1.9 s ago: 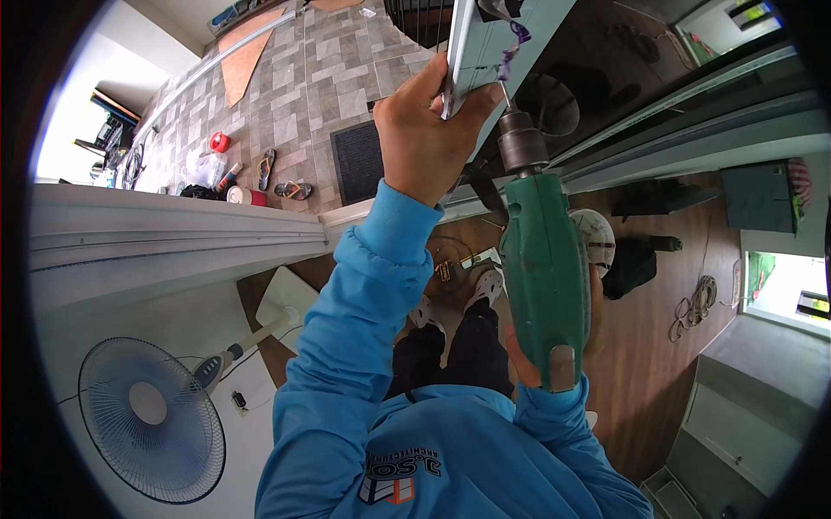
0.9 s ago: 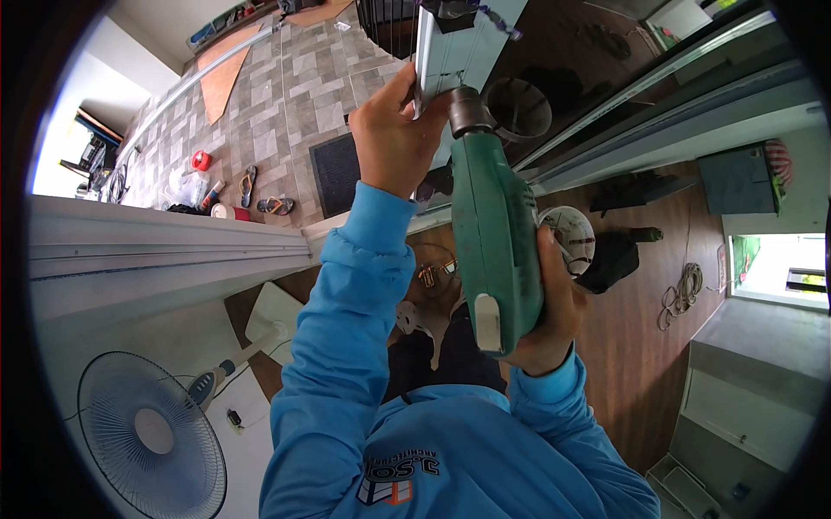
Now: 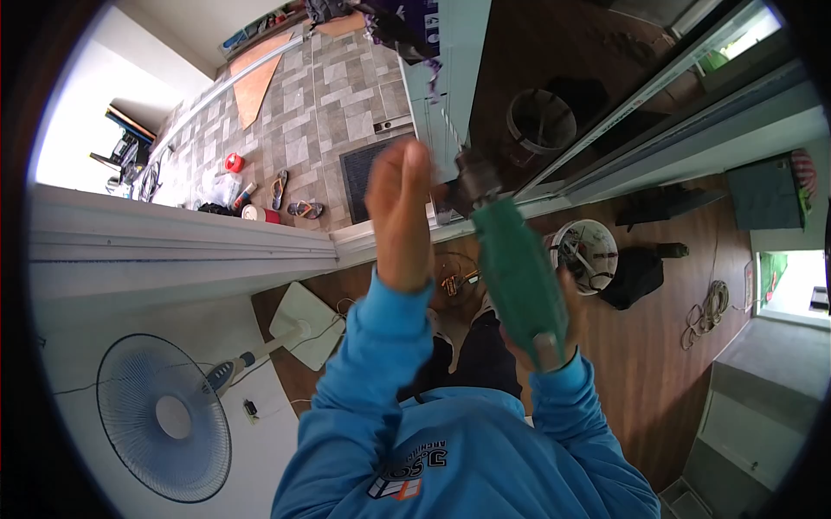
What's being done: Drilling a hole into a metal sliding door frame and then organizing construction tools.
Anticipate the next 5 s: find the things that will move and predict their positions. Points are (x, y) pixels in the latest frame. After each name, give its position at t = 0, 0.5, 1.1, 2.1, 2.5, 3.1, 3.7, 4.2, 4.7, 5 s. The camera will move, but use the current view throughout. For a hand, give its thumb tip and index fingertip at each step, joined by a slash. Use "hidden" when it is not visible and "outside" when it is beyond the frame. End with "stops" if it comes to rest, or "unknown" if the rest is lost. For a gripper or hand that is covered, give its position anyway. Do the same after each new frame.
green electric drill: (514, 263) (504, 283) (505, 252) (502, 252) (484, 251) (502, 229) (583, 170) (508, 309) (520, 254) (495, 258)
metal-framed dark glass door: (526, 84) (526, 84) (520, 97) (538, 83) (547, 77) (556, 56) (556, 55) (585, 25) (585, 25) (559, 59)
left hand: (435, 148)/(424, 128) (470, 166)/(474, 174) (442, 106)/(410, 80) (440, 121)/(418, 85) (438, 125)/(418, 85) (433, 122)/(417, 88) (431, 134)/(410, 96) (489, 196)/(493, 227) (432, 131)/(396, 104) (440, 121)/(415, 93)
right hand: (509, 324)/(556, 256) (485, 320)/(522, 272) (487, 310)/(548, 257) (493, 304)/(540, 259) (478, 311)/(531, 262) (490, 299)/(545, 231) (604, 252)/(584, 189) (504, 348)/(544, 299) (508, 314)/(564, 262) (464, 317)/(513, 275)

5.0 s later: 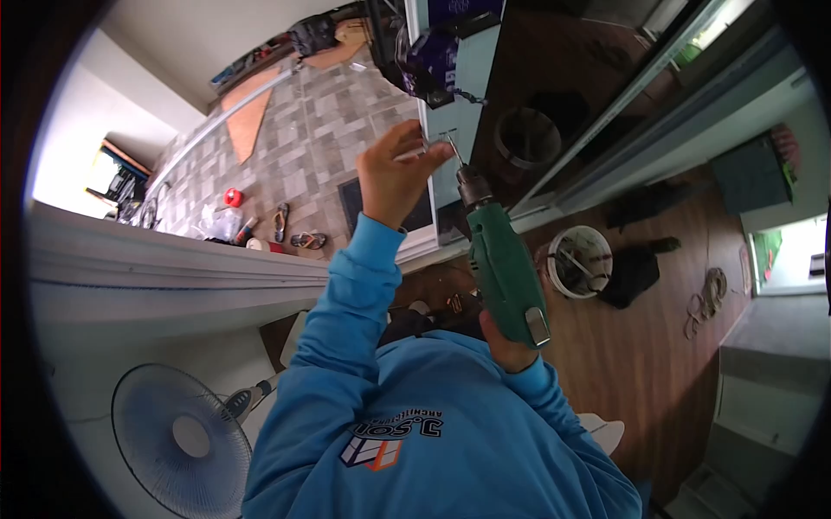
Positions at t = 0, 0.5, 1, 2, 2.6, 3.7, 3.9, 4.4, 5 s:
green electric drill: (503, 262) (501, 266) (494, 266) (489, 261) (487, 261) (487, 256) (486, 265) (495, 262) (501, 259)
right hand: (481, 317)/(520, 275) (481, 310)/(511, 275) (472, 315)/(517, 281) (464, 315)/(522, 274) (469, 314)/(521, 272) (470, 306)/(523, 269) (469, 315)/(520, 280) (466, 323)/(514, 281) (477, 319)/(520, 273)

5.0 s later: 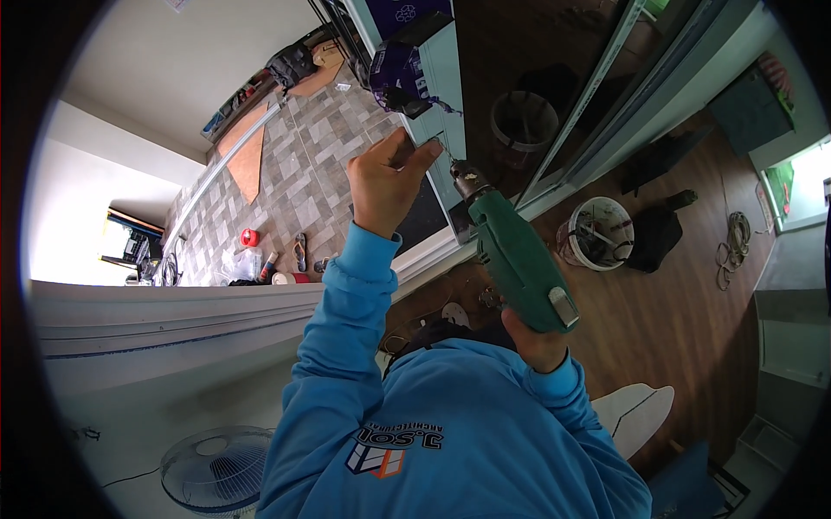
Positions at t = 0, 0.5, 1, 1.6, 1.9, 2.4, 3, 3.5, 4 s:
green electric drill: (515, 252) (514, 252) (511, 254) (499, 256) (502, 251) (560, 156) (560, 127) (555, 115) (571, 202)
metal-framed dark glass door: (506, 86) (505, 86) (505, 84) (502, 91) (500, 92) (515, 73) (512, 54) (511, 51) (518, 64)
left hand: (436, 149)/(423, 137) (439, 154)/(424, 129) (436, 156)/(424, 130) (437, 154)/(426, 129) (437, 153)/(424, 131) (437, 155)/(424, 129) (428, 160)/(411, 150) (427, 158)/(411, 154) (441, 150)/(423, 128)
right hand: (503, 316)/(537, 262) (507, 313)/(543, 255) (504, 312)/(541, 259) (493, 311)/(537, 262) (499, 308)/(543, 252) (600, 210)/(583, 138) (604, 166)/(577, 124) (605, 147)/(564, 110) (584, 263)/(591, 195)

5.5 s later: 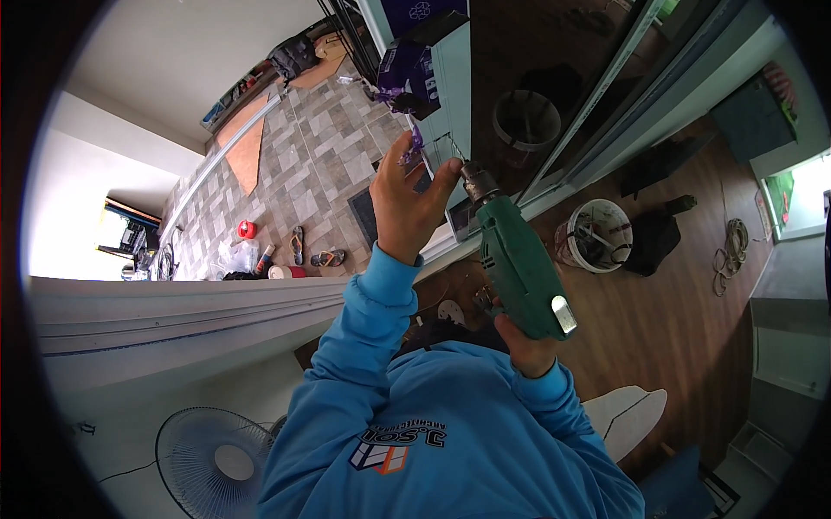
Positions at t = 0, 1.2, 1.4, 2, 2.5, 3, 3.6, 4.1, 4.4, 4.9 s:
green electric drill: (517, 258) (450, 281) (449, 281) (444, 282) (440, 287) (436, 286) (433, 288) (428, 291) stops
metal-framed dark glass door: (512, 86) (447, 111) stops
left hand: (455, 162)/(423, 135) (407, 256)/(387, 182) (433, 249)/(408, 178) (428, 250)/(412, 180) (424, 252)/(407, 176) (418, 256)/(405, 180) (416, 256)/(404, 187) (409, 257)/(407, 186) (405, 257)/(405, 189) (406, 263)/(401, 186)
right hand: (498, 320)/(536, 270) (448, 335)/(490, 279) (446, 339)/(486, 279) (441, 345)/(483, 280) (437, 342)/(479, 284) (436, 340)/(475, 285) (433, 343)/(471, 286) stops

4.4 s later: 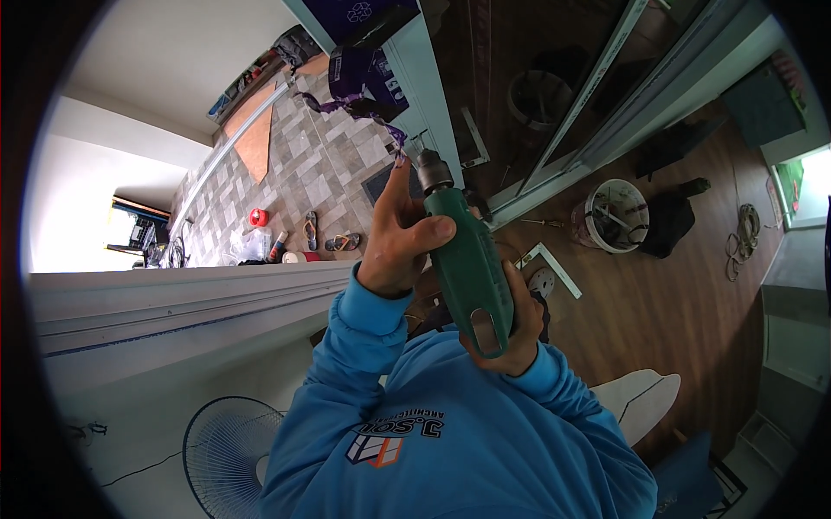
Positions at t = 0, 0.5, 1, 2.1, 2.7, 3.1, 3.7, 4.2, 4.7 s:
green electric drill: (465, 261) (462, 261) (472, 259) (537, 310) (507, 260) (509, 257) (512, 259) (499, 267) (504, 268)
metal-framed dark glass door: (491, 83) (491, 83) (491, 83) (491, 83) (489, 145) (481, 137) (481, 141) (484, 130) (485, 133)
left hand: (448, 222)/(439, 158) (449, 229)/(434, 155) (451, 218)/(439, 154) (484, 256)/(505, 256) (442, 185)/(431, 169) (443, 182)/(433, 170) (444, 182)/(434, 168) (455, 184)/(439, 170) (455, 183)/(438, 170)
right hand: (466, 317)/(508, 256) (467, 315)/(506, 257) (469, 315)/(513, 257) (546, 342)/(561, 303) (506, 291)/(528, 259) (510, 282)/(516, 267) (532, 269)/(519, 268) (521, 274)/(502, 273) (531, 273)/(505, 272)

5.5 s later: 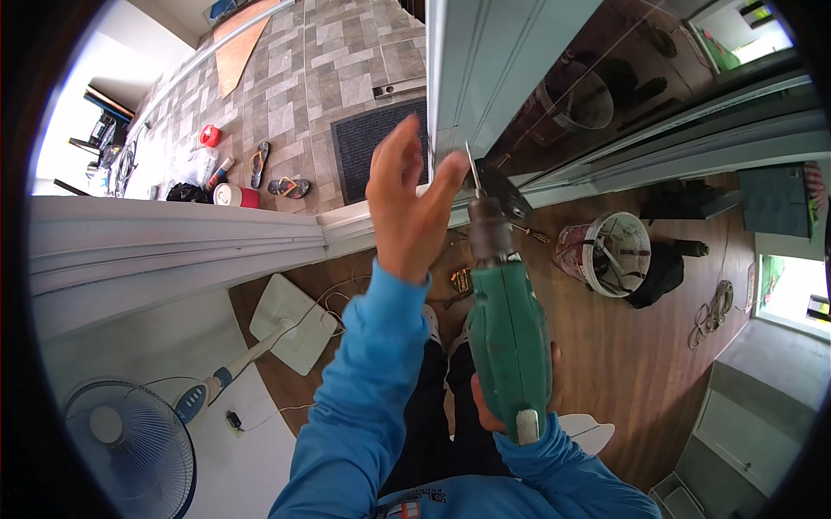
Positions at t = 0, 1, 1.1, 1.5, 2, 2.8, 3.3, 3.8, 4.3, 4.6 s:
green electric drill: (506, 327) (515, 295) (514, 295) (513, 297) (507, 297) (498, 299) (533, 297) (524, 299) (516, 297) (513, 294)
metal-framed dark glass door: (578, 75) (566, 91) (565, 92) (562, 90) (573, 78) (583, 76) (585, 75) (575, 82) stops
left hand: (464, 162)/(444, 130) (472, 137)/(430, 101) (475, 138)/(431, 101) (454, 148)/(434, 101) (445, 150)/(434, 101) (448, 148)/(433, 101) (452, 146)/(436, 102) (458, 131)/(439, 102) stops
right hand: (494, 369)/(525, 335) (539, 318)/(514, 319) (540, 317)/(511, 319) (535, 328)/(516, 308) (538, 324)/(500, 311) (525, 330)/(510, 303) (513, 360)/(558, 319) (508, 354)/(521, 319) (501, 369)/(556, 320) (506, 334)/(528, 305)

